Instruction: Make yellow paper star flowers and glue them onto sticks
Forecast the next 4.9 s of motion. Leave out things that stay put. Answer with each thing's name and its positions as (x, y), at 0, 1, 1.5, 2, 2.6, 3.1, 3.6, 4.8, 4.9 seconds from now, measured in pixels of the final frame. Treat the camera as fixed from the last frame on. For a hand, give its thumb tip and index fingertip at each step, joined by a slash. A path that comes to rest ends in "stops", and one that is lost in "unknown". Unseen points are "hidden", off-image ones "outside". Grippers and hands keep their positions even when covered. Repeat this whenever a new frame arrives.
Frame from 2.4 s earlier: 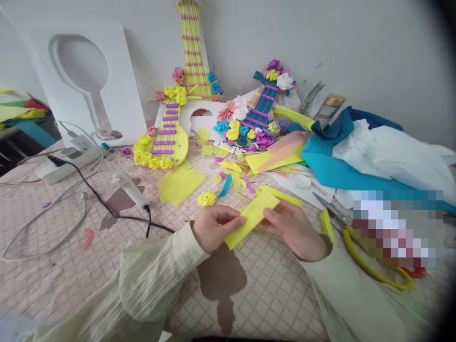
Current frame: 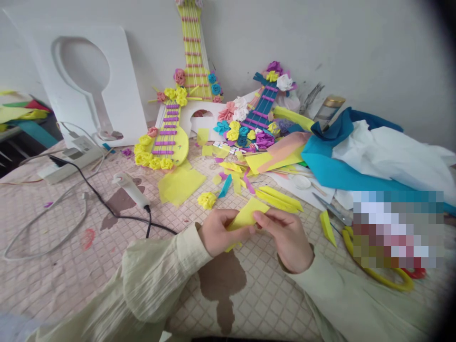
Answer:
yellow paper sheet: (248, 216) (280, 198) (293, 187) (296, 187) (283, 196) (258, 228) (252, 224) (241, 229) (244, 232)
yellow paper star flower: (234, 246) (234, 246) (231, 233) (232, 229) (232, 180) (226, 187) stops
left hand: (256, 232)/(250, 234) (247, 226)/(243, 233) (230, 242)/(228, 229) (225, 230)/(227, 228) (240, 190)/(235, 182) (268, 216)/(263, 216) (250, 216)/(248, 216) (243, 214)/(246, 210) (244, 216)/(246, 214)
right hand: (255, 216)/(257, 224) (300, 189)/(305, 198) (314, 180)/(319, 188) (317, 178)/(322, 188) (303, 182)/(306, 189) (271, 207)/(270, 215) (258, 213)/(258, 206) (250, 207)/(251, 207) (252, 207)/(252, 206)

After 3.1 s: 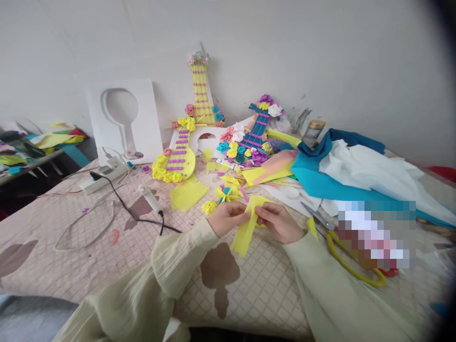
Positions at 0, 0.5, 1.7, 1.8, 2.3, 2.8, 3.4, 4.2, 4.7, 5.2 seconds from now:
yellow paper sheet: (247, 226) (243, 224) (235, 228) (238, 231) (237, 237) (237, 239) (238, 244) stops
left hand: (254, 216)/(252, 218) (242, 217)/(241, 217) (237, 216)/(240, 214) (237, 218)/(240, 217) (236, 213)/(239, 221) (241, 220)/(243, 225) (245, 225)/(247, 230) (246, 229)/(247, 233) (247, 231)/(249, 233) (245, 227)/(247, 232)
right hand: (257, 209)/(258, 216) (248, 214)/(249, 210) (242, 210)/(244, 211) (243, 211)/(245, 210) (244, 215)/(238, 216) (242, 216)/(240, 212) (239, 217)/(240, 221) (238, 220)/(239, 222) stops

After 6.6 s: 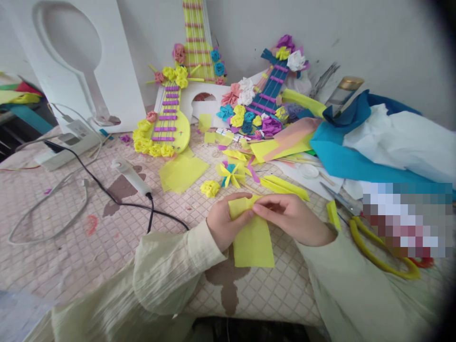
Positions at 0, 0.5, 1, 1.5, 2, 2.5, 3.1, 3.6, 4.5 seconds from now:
left hand: (256, 211)/(252, 199) (255, 211)/(253, 201) (255, 210)/(252, 202) (249, 201)/(247, 206) (241, 192)/(243, 203) (255, 207)/(252, 209) (251, 213)/(253, 211) (260, 213)/(248, 205) (258, 214)/(254, 208)

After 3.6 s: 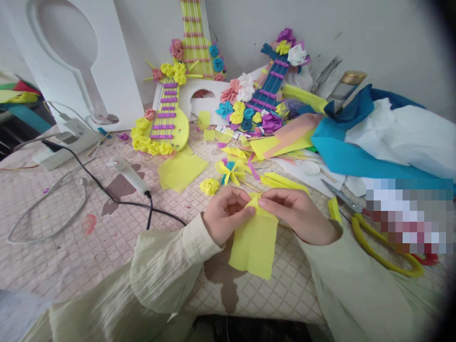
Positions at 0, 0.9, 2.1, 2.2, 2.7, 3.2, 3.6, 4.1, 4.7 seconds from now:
yellow paper sheet: (255, 237) (256, 233) (254, 234) (253, 234) (254, 234) (261, 231) (262, 231) (265, 221) (257, 210)
left hand: (259, 210)/(248, 203) (258, 211)/(254, 206) (259, 212)/(252, 219) (259, 211)/(252, 219) (255, 208)/(252, 215) (255, 208)/(248, 215) (255, 204)/(250, 211) (257, 225)/(245, 229) (253, 206)/(254, 207)
right hand: (258, 203)/(258, 207) (257, 205)/(257, 210) (257, 207)/(256, 209) (256, 207)/(255, 208) (255, 205)/(253, 209) (262, 198)/(261, 201) (265, 193)/(265, 196) (286, 183)/(268, 187) (268, 191)/(259, 196)

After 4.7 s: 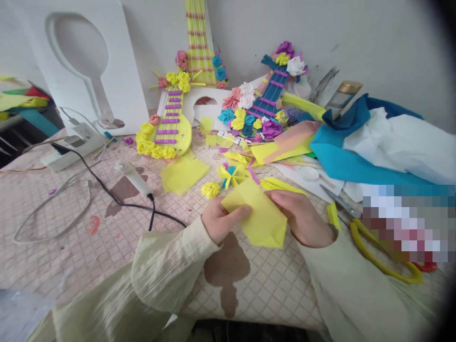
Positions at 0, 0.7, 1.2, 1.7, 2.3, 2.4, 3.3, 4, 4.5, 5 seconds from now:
yellow paper sheet: (256, 214) (249, 227) (248, 230) (250, 231) (251, 235) (250, 235) (252, 236) (254, 238) (251, 236) (249, 233)
left hand: (253, 209)/(254, 211) (256, 212)/(258, 214) (252, 208)/(256, 213) (254, 207)/(257, 215) (260, 219)/(258, 225) (261, 219)/(259, 225) (260, 221)/(256, 230) (261, 222)/(257, 230) (259, 220)/(255, 232) (257, 218)/(252, 230)
right hand: (267, 195)/(259, 200) (264, 201)/(264, 201) (263, 210)/(255, 209) (262, 213)/(252, 211) (256, 210)/(255, 211) stops

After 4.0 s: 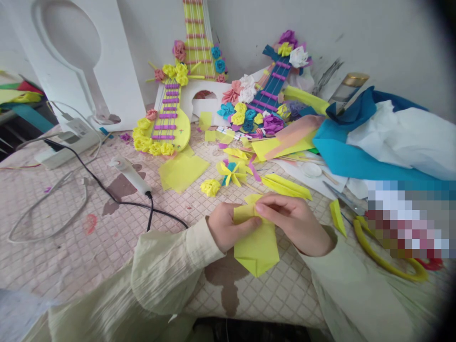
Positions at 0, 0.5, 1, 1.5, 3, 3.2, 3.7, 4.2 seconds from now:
yellow paper sheet: (256, 237) (252, 234) (251, 231) (248, 228) (248, 229) (248, 229) (254, 228) (255, 230)
left hand: (263, 221)/(258, 228) (261, 218)/(256, 230) (258, 216)/(254, 228) (256, 211)/(251, 222) (255, 210)/(253, 219) (256, 210)/(253, 218) (249, 201)/(240, 200) (254, 203)/(247, 204)

